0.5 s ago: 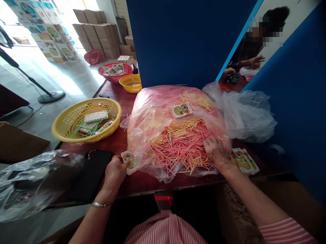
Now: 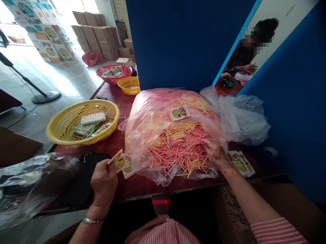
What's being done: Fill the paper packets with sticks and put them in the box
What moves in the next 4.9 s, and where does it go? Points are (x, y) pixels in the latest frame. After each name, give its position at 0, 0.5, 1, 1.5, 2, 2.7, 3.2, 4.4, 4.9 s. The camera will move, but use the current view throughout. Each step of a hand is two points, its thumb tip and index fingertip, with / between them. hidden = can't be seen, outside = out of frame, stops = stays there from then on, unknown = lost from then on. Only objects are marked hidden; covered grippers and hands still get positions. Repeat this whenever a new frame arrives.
printed paper packet: (119, 162) (157, 164) (181, 170) (182, 171) (180, 164) (183, 151) hidden (240, 162) (240, 162)
printed paper packet: (127, 167) (127, 167) (127, 167) (127, 167) (127, 167) (127, 167) (127, 167) (126, 166) (123, 161)
bunch of pink and yellow sticks: (207, 143) (208, 135) (204, 136) (187, 144) (186, 145) hidden hidden hidden hidden
left hand: (112, 162)/(112, 162) (156, 157)/(153, 157) (180, 163)/(178, 167) (181, 165)/(179, 167) (182, 157)/(180, 157) (184, 146)/(181, 147) (179, 151)/(178, 147) (124, 163)/(123, 161) (121, 162)/(120, 163)
right hand: (205, 143)/(200, 142) (202, 135)/(199, 136) (204, 136)/(202, 135) (189, 145)/(185, 147) (186, 146)/(187, 132) (186, 146)/(186, 140) unknown

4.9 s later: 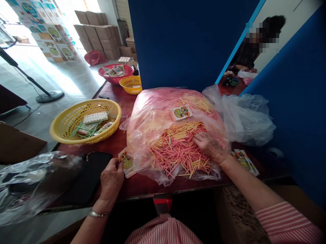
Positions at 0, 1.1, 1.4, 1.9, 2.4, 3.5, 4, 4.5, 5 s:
printed paper packet: (125, 160) (171, 156) (177, 160) (186, 169) (186, 170) (183, 156) (195, 153) (236, 161) (243, 162)
bunch of pink and yellow sticks: hidden (204, 135) (204, 137) (201, 138) (193, 144) hidden hidden hidden hidden
left hand: (123, 161)/(122, 162) (166, 155)/(166, 156) (172, 157)/(171, 162) (182, 162)/(178, 166) (184, 164)/(180, 168) (182, 152)/(180, 154) (189, 155)/(187, 156) (186, 165)/(186, 164) (126, 162)/(126, 162)
right hand: (197, 142)/(193, 142) (200, 135)/(197, 136) (201, 135)/(199, 137) (199, 138)/(197, 140) (193, 141)/(189, 143) (196, 143)/(187, 138) (194, 158)/(200, 139) (237, 155)/(238, 143) (212, 145)/(204, 142)

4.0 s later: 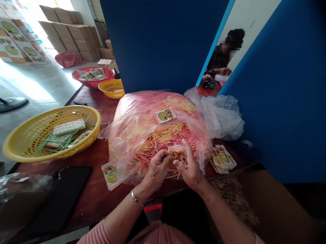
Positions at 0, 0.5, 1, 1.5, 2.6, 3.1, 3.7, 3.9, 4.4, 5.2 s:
printed paper packet: (177, 155) (215, 157) (221, 157) (221, 157) (221, 157) (221, 157) (221, 157) (221, 157) (221, 157) hidden
printed paper packet: (111, 176) (111, 176) (111, 176) (110, 173) hidden (165, 164) (165, 166) (168, 168) (165, 168) (221, 155)
bunch of pink and yellow sticks: hidden hidden hidden hidden (189, 135) (186, 135) (178, 139) (176, 142) (171, 150) hidden
left hand: (174, 157)/(172, 159) (172, 168)/(172, 167) (109, 174)/(109, 173) (111, 169)/(105, 168) unknown
right hand: (178, 159)/(183, 140) (217, 151)/(218, 140) (196, 144)/(189, 142) (192, 141)/(189, 141) (185, 134)/(182, 136) (184, 133)/(182, 134) (176, 136)/(172, 139) (174, 139)/(171, 140) (170, 148)/(167, 142) (222, 145)/(218, 143)

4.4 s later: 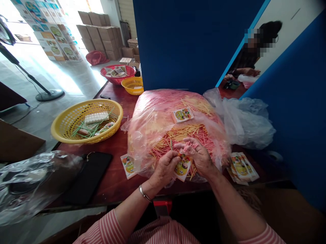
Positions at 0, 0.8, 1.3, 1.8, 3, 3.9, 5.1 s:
printed paper packet: (182, 166) (243, 162) stops
printed paper packet: (128, 165) (128, 165) (128, 165) (128, 164) (175, 161) (184, 168) (184, 165)
bunch of pink and yellow sticks: hidden hidden hidden hidden hidden (197, 144) (190, 148)
left hand: (181, 158)/(181, 160) (165, 159)/(163, 156) (127, 164)/(125, 165) (127, 163)/(124, 162) (172, 157)/(171, 157) (183, 164)/(182, 167) (183, 161)/(182, 161)
right hand: (187, 147)/(185, 141) (243, 152)/(239, 150) (208, 150)/(203, 149) (205, 150)/(201, 149) unknown

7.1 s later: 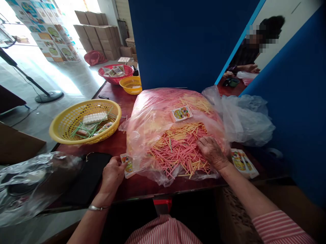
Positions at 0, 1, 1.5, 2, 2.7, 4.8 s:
printed paper packet: (127, 163) (175, 158) (191, 165) (189, 166) (186, 165) hidden
stack of filled paper packets: (243, 165) (243, 165) (243, 165) (243, 165) (243, 165) (250, 168)
bunch of pink and yellow sticks: hidden (204, 136) (205, 136) (199, 144) hidden hidden
left hand: (126, 161)/(123, 160) (173, 154)/(173, 157) (190, 160)/(189, 163) (189, 161)/(187, 163) (189, 159)/(187, 159) unknown
right hand: (201, 147)/(196, 144) (203, 136)/(199, 135) (207, 136)/(204, 137) (201, 144)/(198, 143) (193, 150)/(183, 146) (236, 163)/(235, 157)

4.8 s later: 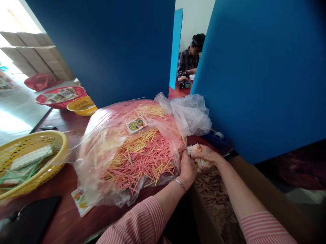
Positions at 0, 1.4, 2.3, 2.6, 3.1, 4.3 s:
stack of filled paper packets: (199, 157) (208, 148) (204, 155) (205, 154) (200, 155) (246, 233)
right hand: (192, 155)/(192, 150) (205, 158)/(207, 140) (202, 162)/(205, 148) (205, 163)/(205, 146) (200, 165)/(195, 149) (248, 234)/(238, 221)

